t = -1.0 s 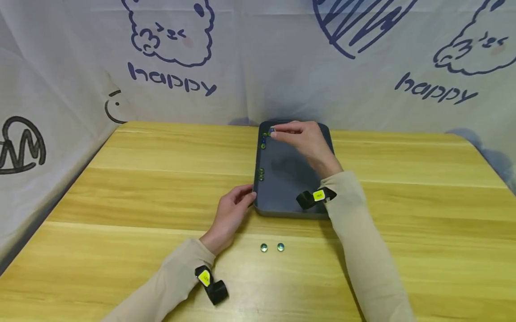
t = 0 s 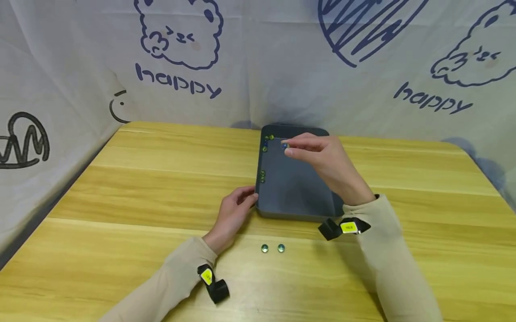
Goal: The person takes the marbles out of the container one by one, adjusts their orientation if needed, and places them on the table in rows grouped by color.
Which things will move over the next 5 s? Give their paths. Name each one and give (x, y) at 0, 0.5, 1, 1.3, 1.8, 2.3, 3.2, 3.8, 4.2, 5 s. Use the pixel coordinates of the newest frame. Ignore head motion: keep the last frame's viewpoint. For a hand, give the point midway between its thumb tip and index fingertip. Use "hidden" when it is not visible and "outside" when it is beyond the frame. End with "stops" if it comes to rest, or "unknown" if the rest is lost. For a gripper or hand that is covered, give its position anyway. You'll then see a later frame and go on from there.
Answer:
blue glass marble: (285, 146) (290, 176) (285, 183) (281, 195) (283, 213) (286, 228) (294, 248) stops
right hand: (280, 149) (286, 175) (282, 184) (277, 195) (279, 211) (283, 224) (291, 243) stops

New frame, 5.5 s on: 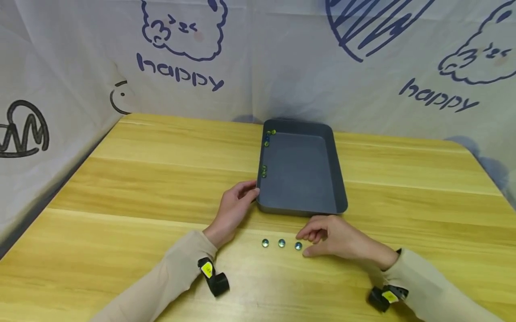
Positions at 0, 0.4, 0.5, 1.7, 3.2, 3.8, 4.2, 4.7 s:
right hand: (296, 242) (300, 242) (300, 242) (305, 167) (275, 133) (268, 138) stops

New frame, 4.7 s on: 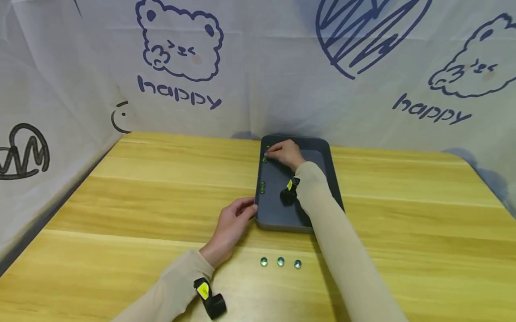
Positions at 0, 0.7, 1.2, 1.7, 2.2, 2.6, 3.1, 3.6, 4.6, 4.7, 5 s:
dark blue glass marble: (265, 156) (265, 157) (266, 155) (269, 150) (273, 148) (273, 140) (281, 153) (292, 160) (297, 182) (296, 184) (298, 194)
right hand: (264, 154) (263, 157) (265, 154) (267, 150) (270, 150) (270, 143) (278, 155) (288, 163) (293, 182) (293, 184) (295, 194)

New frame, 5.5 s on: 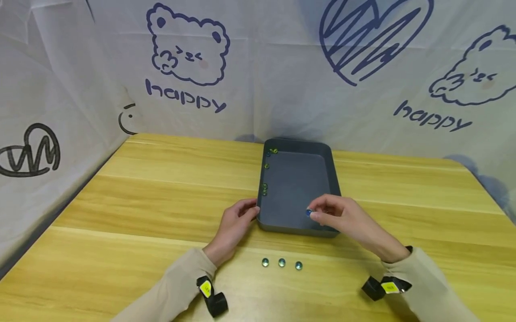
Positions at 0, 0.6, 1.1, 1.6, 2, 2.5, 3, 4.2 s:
dark blue glass marble: (309, 212) (316, 232) (322, 244) (321, 253) (323, 258) (319, 260) (318, 263) (318, 267)
right hand: (305, 210) (312, 228) (317, 240) (318, 247) (319, 253) (315, 255) (313, 257) (314, 262)

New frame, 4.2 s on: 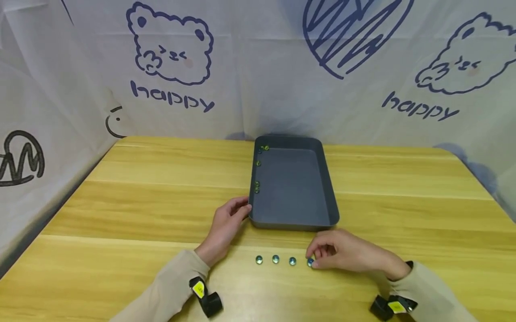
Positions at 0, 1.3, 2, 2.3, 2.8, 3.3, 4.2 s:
right hand: (306, 257) (308, 237) (312, 218) (312, 195) (311, 172) (301, 156) (271, 141)

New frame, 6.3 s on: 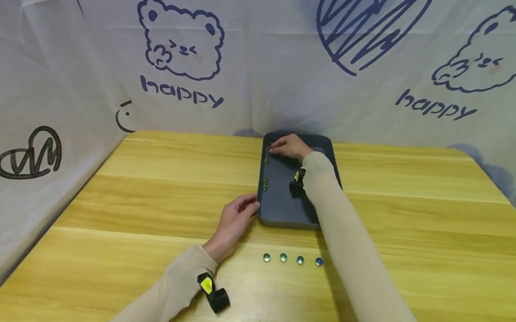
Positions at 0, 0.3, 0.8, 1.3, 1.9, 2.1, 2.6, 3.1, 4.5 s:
blue glass marble: (270, 149) (269, 148) (272, 143) (282, 145) (295, 153) (297, 155) (304, 164) (312, 178) (324, 232)
right hand: (268, 151) (267, 150) (270, 145) (279, 147) (291, 155) (293, 156) (299, 166) (308, 179) (320, 229)

